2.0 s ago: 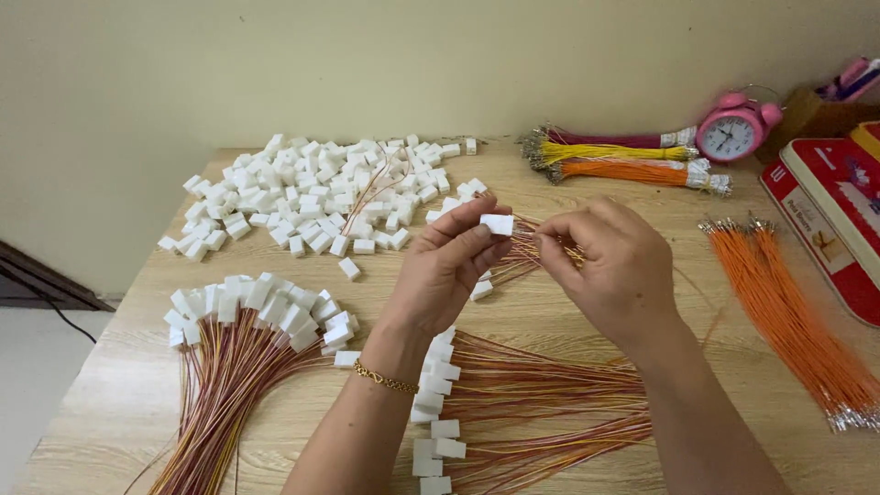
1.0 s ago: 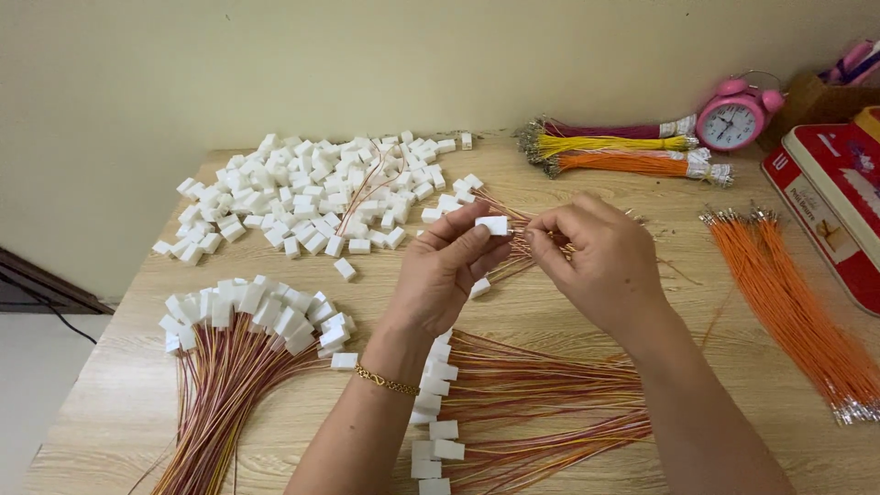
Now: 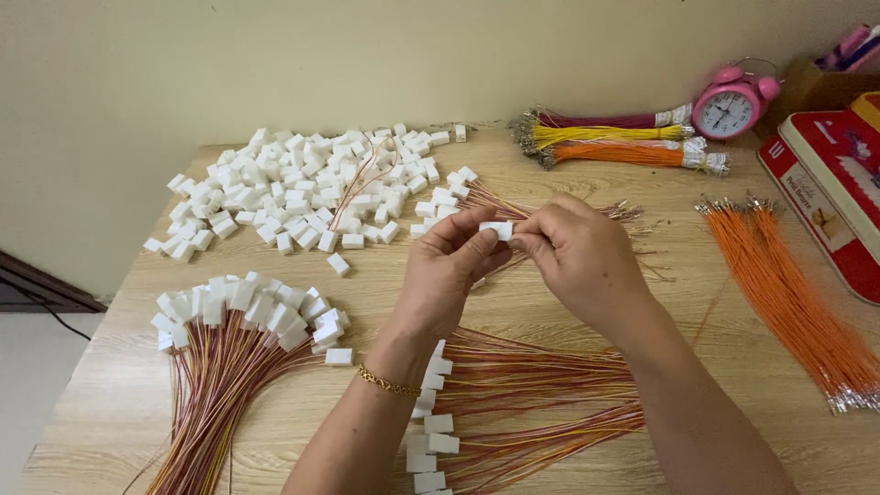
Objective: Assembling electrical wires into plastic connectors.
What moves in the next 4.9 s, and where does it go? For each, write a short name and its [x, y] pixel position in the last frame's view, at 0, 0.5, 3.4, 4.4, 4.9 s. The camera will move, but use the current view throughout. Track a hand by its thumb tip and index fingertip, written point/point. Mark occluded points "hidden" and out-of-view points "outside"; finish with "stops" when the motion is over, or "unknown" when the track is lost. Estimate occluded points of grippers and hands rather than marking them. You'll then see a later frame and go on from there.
white connector with wires: [496, 231] [465, 141] hidden hidden hidden
orange wire with metal tips: [539, 202] [563, 175] hidden hidden hidden
left hand: [490, 234]/[489, 210] [462, 149]/[460, 119] [438, 173]/[447, 145] [448, 217]/[442, 224] [460, 221]/[457, 209]
right hand: [518, 239]/[525, 247] [592, 213]/[580, 212] [747, 153]/[747, 153] [825, 119]/[827, 114] [626, 214]/[620, 198]

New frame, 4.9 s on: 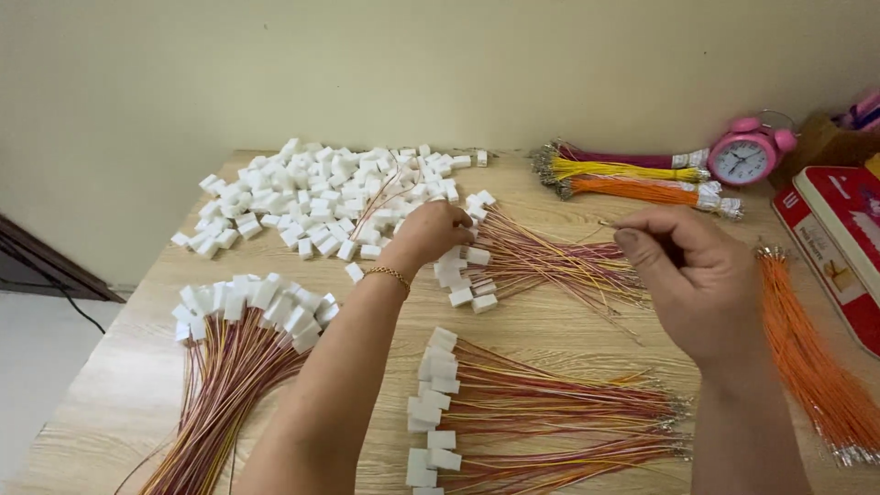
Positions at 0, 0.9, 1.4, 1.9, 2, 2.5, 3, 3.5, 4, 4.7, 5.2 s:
white connector with wires: hidden [475, 156] [516, 236] [518, 240] [522, 241] [527, 246] [529, 246] [533, 253] [529, 255] [530, 259] [490, 247]
orange wire with metal tips: [613, 226] [608, 225] [569, 247] [562, 254] [563, 255] [563, 256] [562, 257] [557, 261] [552, 266] [564, 265] [572, 265]
left hand: [467, 238]/[465, 226] [473, 169]/[474, 140] [503, 248]/[510, 217] [501, 240]/[515, 220] [503, 241]/[517, 221] [508, 246]/[521, 226] [511, 247]/[524, 227] [513, 250]/[525, 232] [514, 255]/[522, 235] [516, 260]/[523, 241] [478, 250]/[479, 223]
right hand: [627, 239]/[623, 223] [621, 242]/[618, 233] [581, 260]/[578, 248] [578, 268]/[579, 257] [579, 266]/[580, 257] [581, 259]/[583, 256] [579, 261]/[581, 260] [571, 263]/[573, 258] [564, 269]/[568, 268] [552, 278]/[558, 276] [606, 279]/[592, 267]

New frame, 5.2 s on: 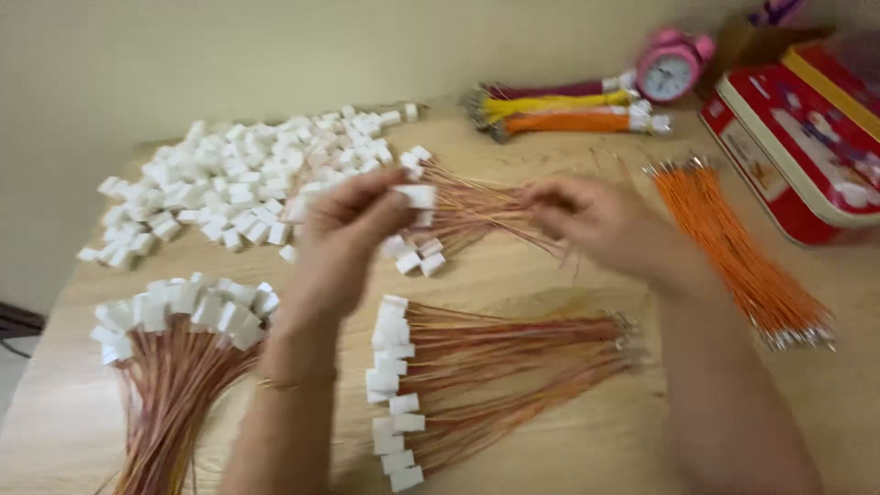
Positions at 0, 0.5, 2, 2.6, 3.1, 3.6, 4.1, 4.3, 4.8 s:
white connector with wires: [417, 197] [394, 345] hidden hidden hidden hidden hidden hidden hidden
white connector with wires: hidden hidden [428, 156] [430, 183] [433, 186] [443, 195] [444, 201] stops
orange wire with metal tips: [502, 202] [509, 334] hidden hidden hidden hidden hidden hidden hidden
orange wire with metal tips: hidden hidden hidden [476, 172] [466, 185] [464, 197] [463, 205] [465, 206] [459, 179]
left hand: [402, 201]/[401, 172] [386, 361]/[395, 340] [434, 172]/[426, 143] [412, 182]/[424, 156] [408, 183]/[426, 168] [421, 193]/[434, 180] [424, 197]/[431, 187] stops
right hand: [538, 211]/[523, 202] [616, 291]/[611, 292] [732, 65]/[745, 53] [489, 178]/[486, 166] [486, 193]/[479, 181] [482, 193]/[479, 194] [474, 197]/[475, 203] [476, 201]/[480, 209] [470, 208]/[473, 206]

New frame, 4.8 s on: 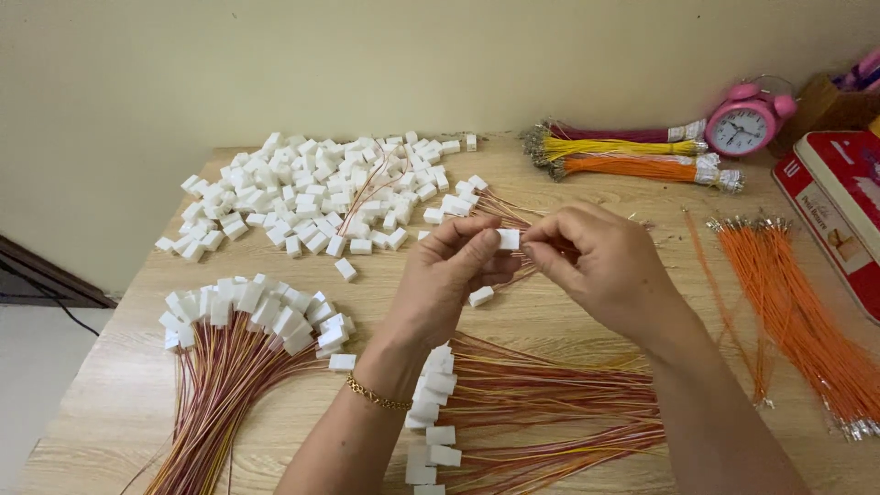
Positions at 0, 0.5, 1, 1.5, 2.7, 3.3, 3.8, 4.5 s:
white connector with wires: [507, 239] [392, 184] [428, 363] hidden hidden hidden hidden hidden
white connector with wires: hidden hidden hidden hidden hidden [466, 231] [484, 234] [484, 235]
orange wire with metal tips: [521, 219] [517, 194] [547, 370] hidden hidden hidden hidden hidden
orange wire with metal tips: hidden hidden hidden [709, 302] hidden [538, 234] [524, 238] [529, 240]
left hand: [489, 236]/[493, 226] [379, 187]/[382, 172] [414, 369]/[420, 354] [416, 251]/[417, 239] [468, 225]/[468, 211] [471, 233]/[479, 206] [467, 227]/[485, 198] [472, 236]/[482, 206]
right hand: [531, 249]/[534, 247] [634, 221]/[620, 220] [694, 356]/[682, 339] [679, 223]/[703, 228] [768, 179]/[777, 166] [547, 244]/[544, 236] [547, 244]/[542, 234] [552, 241]/[550, 239]

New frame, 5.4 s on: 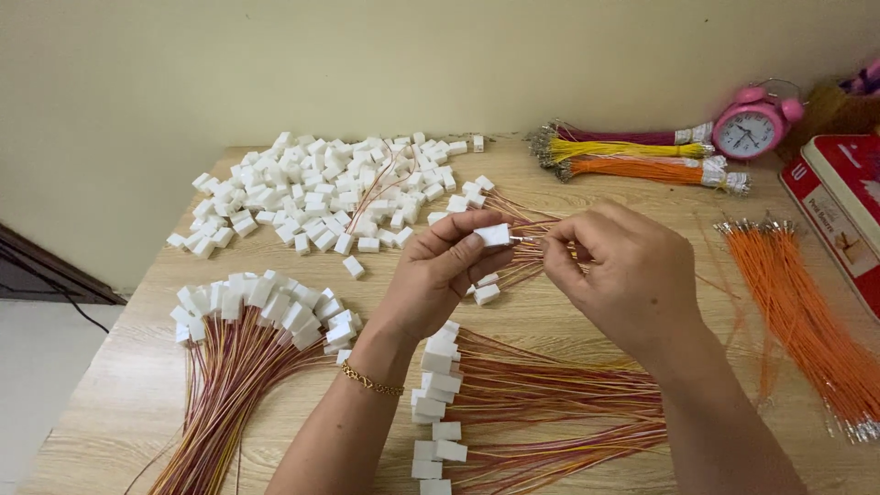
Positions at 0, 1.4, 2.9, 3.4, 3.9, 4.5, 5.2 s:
white connector with wires: hidden hidden hidden hidden hidden [480, 164] [504, 227]
orange wire with metal tips: hidden hidden hidden hidden hidden [608, 211] [559, 235]
left hand: [480, 239]/[497, 217] [491, 246]/[505, 226] [434, 259]/[443, 240] [473, 201]/[480, 189] [458, 198]/[474, 190] [470, 170]/[483, 151] [485, 228]/[502, 212]
right hand: [557, 241]/[559, 245] [536, 257]/[536, 260] [709, 246]/[734, 251] unknown

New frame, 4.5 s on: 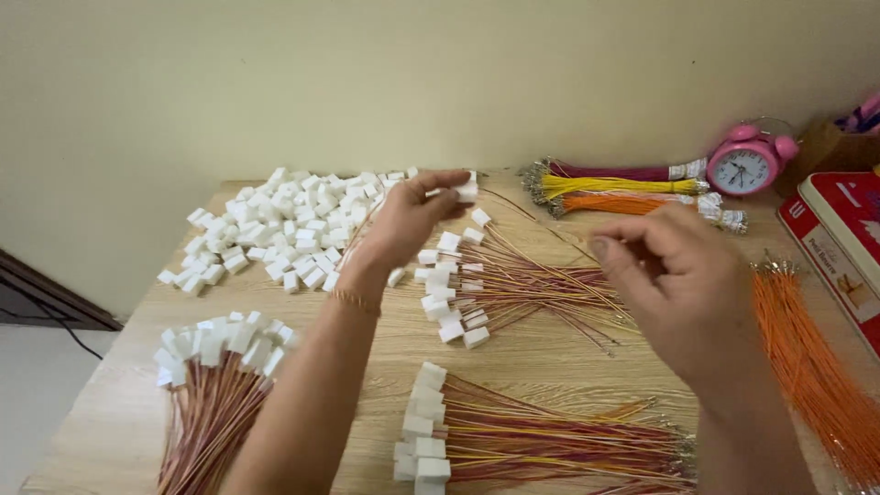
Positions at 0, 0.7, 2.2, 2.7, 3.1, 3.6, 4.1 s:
white connector with wires: [465, 190] [484, 254] [498, 269] [501, 275] [463, 260] [433, 365] [434, 361]
orange wire with metal tips: [584, 241] [535, 265] [521, 280] [530, 274] [537, 268] [553, 400] hidden
left hand: [454, 196]/[468, 177] [464, 257]/[481, 240] [475, 266]/[489, 248] [481, 269]/[495, 251] [442, 263]/[454, 235] [420, 399]/[435, 382] [404, 317]/[413, 304]
right hand: [603, 248]/[598, 241] [555, 277]/[550, 263] [532, 284]/[530, 291] [520, 294]/[520, 302] [577, 279]/[561, 280] [688, 376]/[714, 406] [751, 275]/[774, 285]

